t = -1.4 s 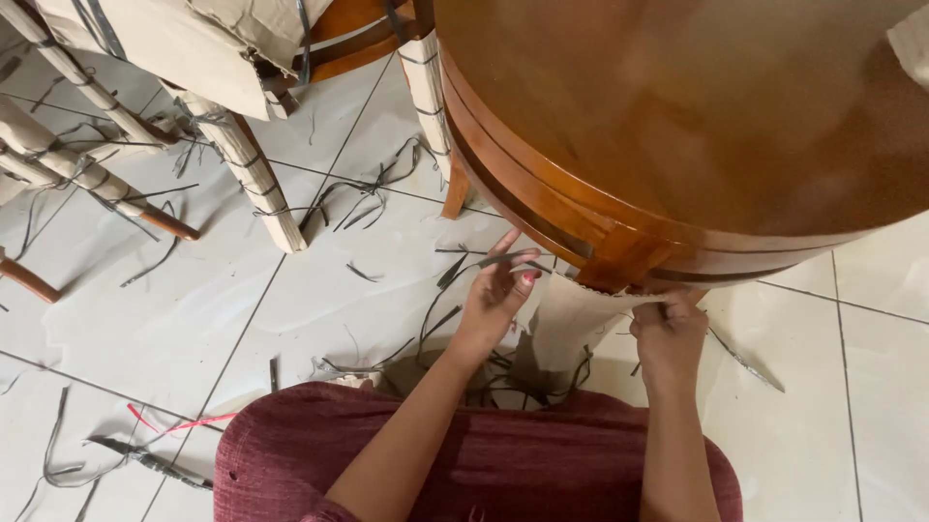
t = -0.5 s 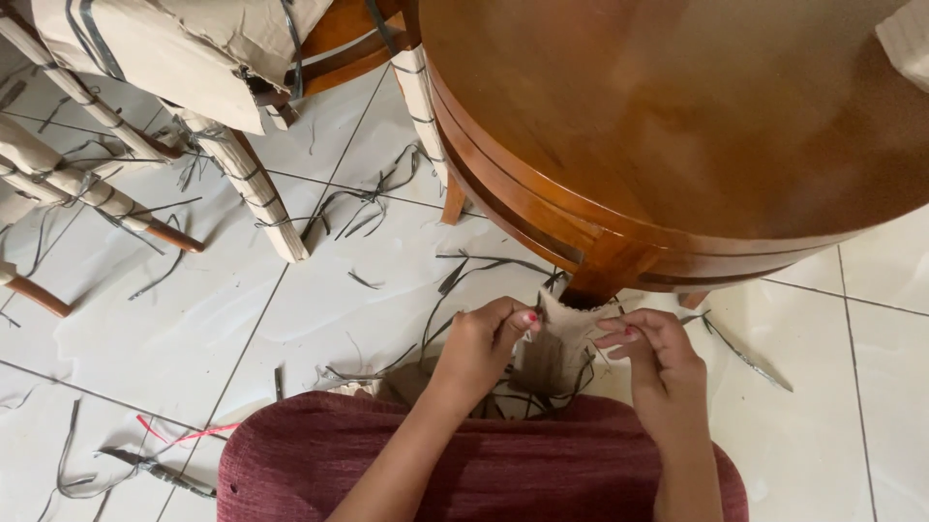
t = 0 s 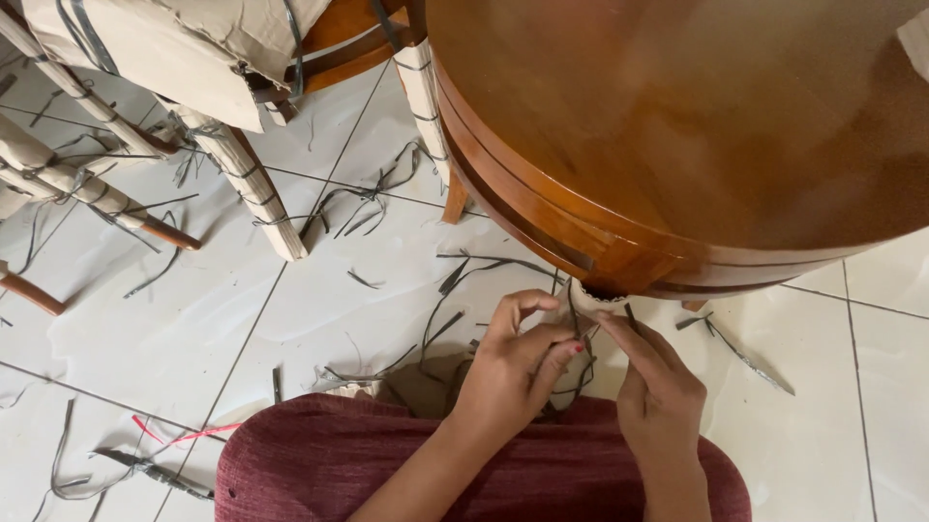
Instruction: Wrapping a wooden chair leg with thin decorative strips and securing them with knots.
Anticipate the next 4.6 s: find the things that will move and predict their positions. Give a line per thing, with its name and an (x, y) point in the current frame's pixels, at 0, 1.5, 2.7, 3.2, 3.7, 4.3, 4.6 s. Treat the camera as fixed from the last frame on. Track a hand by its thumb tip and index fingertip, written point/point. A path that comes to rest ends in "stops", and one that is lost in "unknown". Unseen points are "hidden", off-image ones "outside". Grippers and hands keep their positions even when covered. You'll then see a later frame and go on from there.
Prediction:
beige corrugated cardboard wrap: (584, 316) (597, 289) (598, 294) (603, 293) (603, 295) (596, 306) (596, 306)
thin dark grey strip: (572, 310) (621, 318) (603, 317) (612, 312) (611, 324) (601, 307) (595, 308)
left hand: (573, 347)/(574, 337) (609, 329)/(631, 323) (597, 327)/(597, 322) (592, 331)/(596, 327) (587, 322)/(598, 328) (567, 308)/(567, 318) (557, 300)/(570, 306)
right hand: (641, 357)/(604, 317) (647, 395)/(637, 346) (603, 320)/(609, 318) (615, 323)/(603, 309) (635, 308)/(612, 308) (652, 303)/(631, 305) (629, 297)/(620, 289)

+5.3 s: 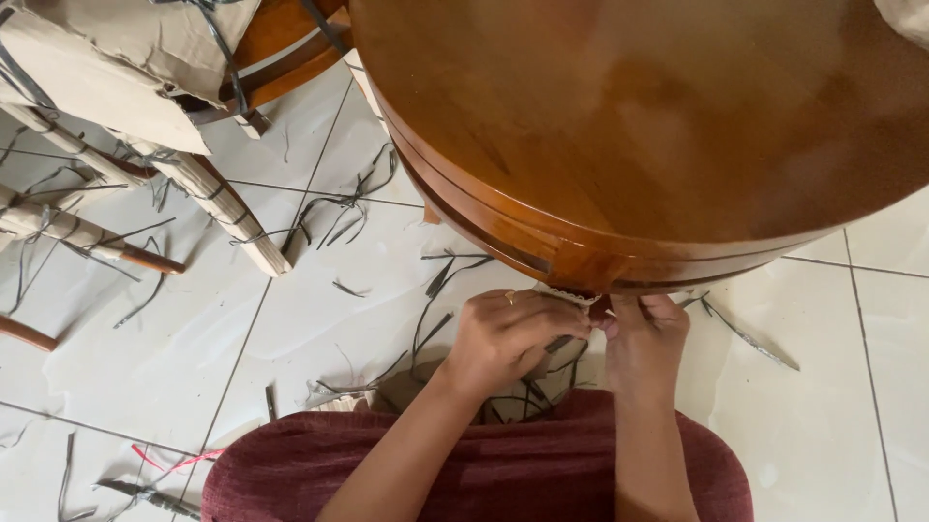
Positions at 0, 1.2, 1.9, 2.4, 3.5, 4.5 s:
thin dark grey strip: (592, 322) (586, 326) (591, 310) (586, 311) (589, 305) (576, 303)
left hand: (572, 312)/(586, 327) (574, 321)/(583, 321) (572, 313)/(565, 324) (574, 309)/(553, 313) (554, 297)/(533, 298) outside/(512, 516)
right hand: (617, 280)/(610, 280) (597, 326)/(597, 330) (608, 314)/(602, 313) (596, 322)/(590, 325) (621, 312)/(655, 308) (456, 370)/(459, 347)

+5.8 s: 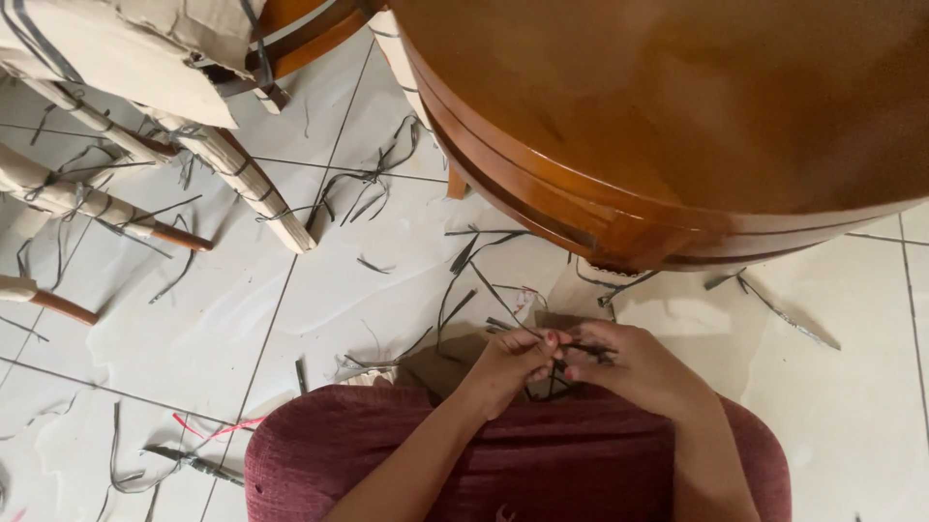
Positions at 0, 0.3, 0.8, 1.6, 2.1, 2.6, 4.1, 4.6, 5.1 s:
thin dark grey strip: (540, 338) (599, 338) (637, 281) (559, 270) (591, 317) (588, 331) (573, 314) (579, 315) (591, 310)
left hand: (556, 338)/(569, 340) (567, 359)/(575, 348) (521, 290)/(532, 296) (537, 279)/(550, 276) (586, 317)/(584, 317) (577, 316)/(591, 321) (577, 331)/(582, 334) (539, 328)/(552, 330) (581, 325)/(592, 323)
right hand: (565, 368)/(555, 349) (651, 368)/(665, 390) (686, 298)/(679, 297) (629, 289)/(619, 282) (590, 352)/(593, 355) (607, 338)/(595, 332) (602, 343)/(589, 334) (630, 297)/(623, 304) (630, 296)/(626, 293)

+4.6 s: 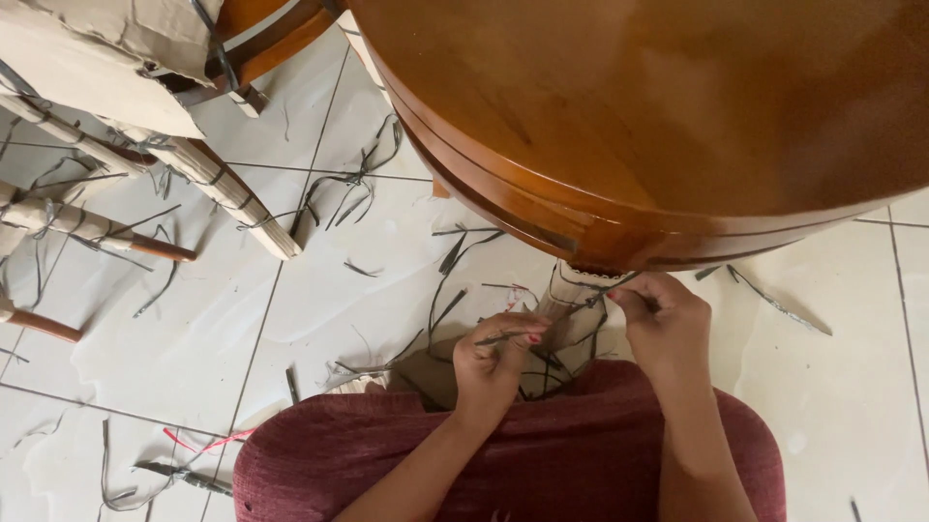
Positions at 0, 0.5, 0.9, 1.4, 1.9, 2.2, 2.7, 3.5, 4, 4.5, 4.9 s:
thin dark grey strip: (569, 313) (581, 308) (590, 327) (595, 319) (596, 323) (590, 313) (580, 309) (588, 318) (588, 313) (586, 306) (596, 306)
left hand: (528, 329)/(541, 330) (571, 324)/(581, 321) (585, 321)/(576, 307) (567, 306)/(584, 318) (560, 311)/(578, 312) (571, 311)/(575, 306) (562, 298)/(565, 302) (579, 363)/(572, 313) (581, 332)/(560, 304) (558, 304)/(539, 305) (541, 333)/(523, 311)
right hand: (621, 292)/(613, 300) (620, 291)/(615, 288) (624, 335)/(611, 333) (615, 320)/(608, 301) (622, 338)/(609, 329) (630, 341)/(616, 317) (593, 334)/(592, 313) (600, 345)/(590, 311) (589, 310)/(579, 320) (612, 309)/(603, 308) (617, 318)/(612, 313)

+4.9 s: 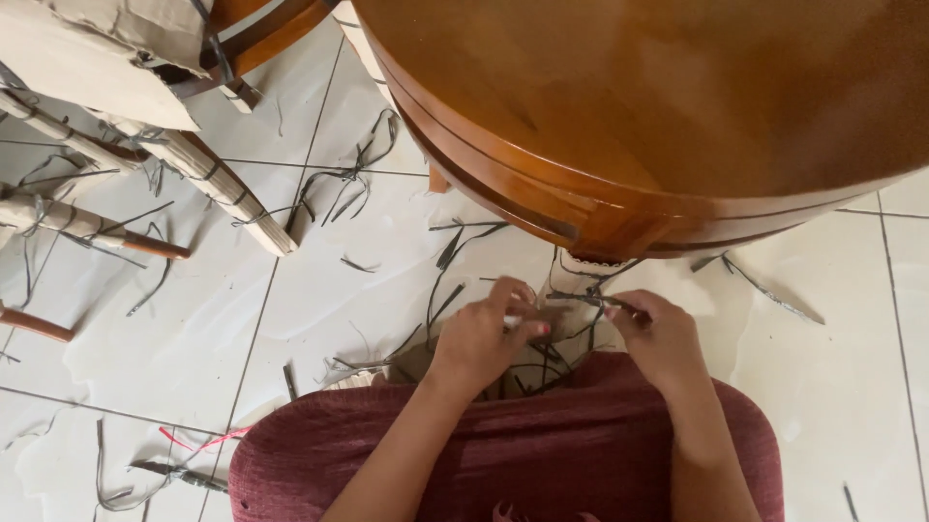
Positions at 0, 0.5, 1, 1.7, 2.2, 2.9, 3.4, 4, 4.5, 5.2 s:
thin dark grey strip: hidden hidden (467, 386) (638, 340) (527, 274) (543, 280) (567, 332) (574, 319) (569, 330) (553, 333)
left hand: (539, 326)/(521, 305) (534, 494)/(523, 478) (531, 475)/(525, 471) (518, 353)/(506, 344) (524, 303)/(495, 280) (528, 310)/(533, 298) (550, 330)/(557, 329) (558, 323)/(566, 324) (561, 319)/(548, 318) (564, 333)/(546, 335)
right hand: (614, 311)/(609, 306) (475, 376)/(471, 370) (465, 364)/(460, 361) (662, 291)/(654, 288) (628, 288)/(625, 287) (578, 314)/(581, 312) (580, 334)/(574, 328) (592, 320)/(598, 314) (583, 341)/(580, 332) (557, 332)/(558, 324)

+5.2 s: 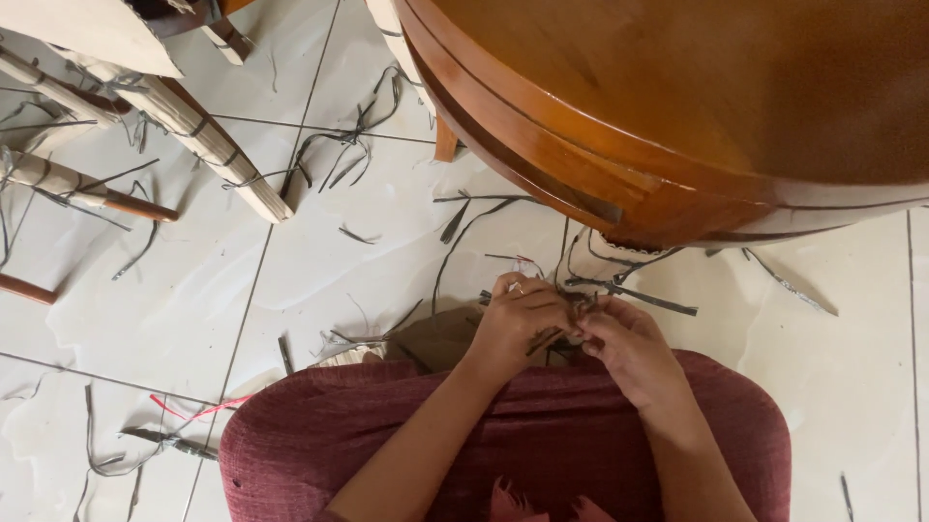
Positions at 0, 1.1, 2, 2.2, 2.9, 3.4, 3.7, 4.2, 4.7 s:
thin dark grey strip: (572, 319) (574, 311) (591, 311) (599, 304) (584, 329) (579, 327) (592, 309) (584, 309) (578, 320)
left hand: (587, 321)/(567, 322) (557, 312)/(549, 322) (580, 300)/(577, 299) (591, 296)/(587, 293) (594, 300)/(586, 294) (591, 302)/(581, 295) (592, 305)/(580, 299) (589, 309)/(581, 300) (583, 305)/(581, 297)
right hand: (575, 317)/(576, 309) (624, 281)/(607, 298) (625, 284)/(617, 290) (632, 309)/(623, 314) (586, 313)/(583, 315) (597, 313)/(598, 311) (605, 321)/(599, 315) (597, 307)/(587, 304) (583, 311)/(592, 311)

